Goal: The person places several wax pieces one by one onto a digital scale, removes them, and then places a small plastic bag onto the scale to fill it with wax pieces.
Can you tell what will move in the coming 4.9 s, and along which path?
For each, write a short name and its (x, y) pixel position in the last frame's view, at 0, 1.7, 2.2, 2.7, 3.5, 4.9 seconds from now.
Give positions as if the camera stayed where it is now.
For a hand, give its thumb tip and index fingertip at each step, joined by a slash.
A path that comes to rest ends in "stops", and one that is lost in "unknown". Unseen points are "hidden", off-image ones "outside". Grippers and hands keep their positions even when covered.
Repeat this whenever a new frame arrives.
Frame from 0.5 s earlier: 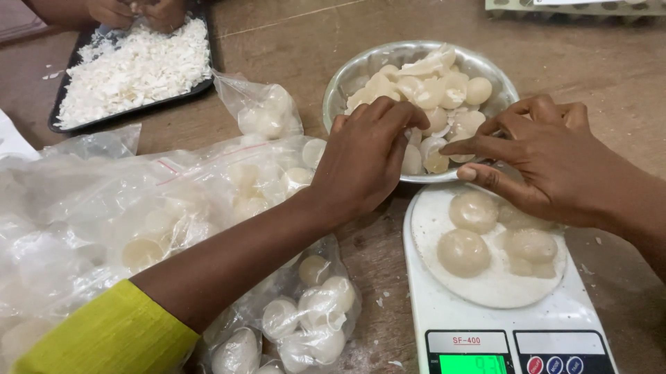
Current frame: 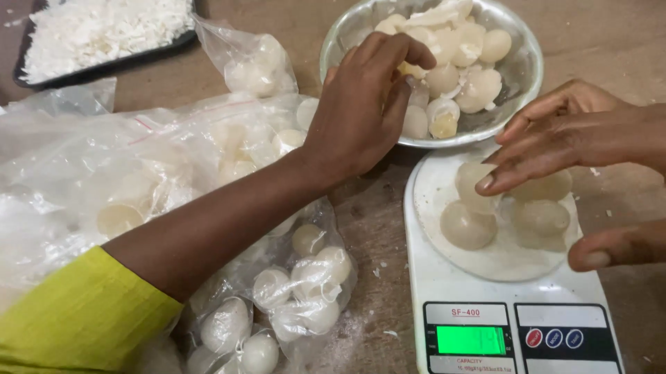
small round cream wax piece: (443, 80) (406, 164) (425, 202) stops
left hand: (405, 82)/(423, 63) (420, 189)/(426, 145) unknown

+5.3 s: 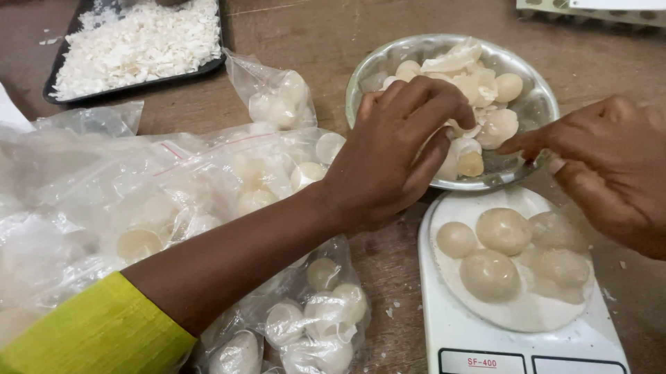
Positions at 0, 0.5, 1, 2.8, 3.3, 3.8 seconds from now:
small round cream wax piece: (456, 239) (456, 239) (456, 239) (460, 162) (458, 162) hidden
small amber wax piece: (470, 163) (505, 140) (484, 193) (515, 277) stops
left hand: (446, 138)/(464, 124) (458, 153)/(474, 133) (478, 200)/(493, 170) (441, 171)/(433, 175) (438, 167)/(436, 168) (452, 164)/(448, 117)
right hand: (557, 153)/(518, 147) (575, 126)/(525, 156) (514, 188)/(534, 179) unknown

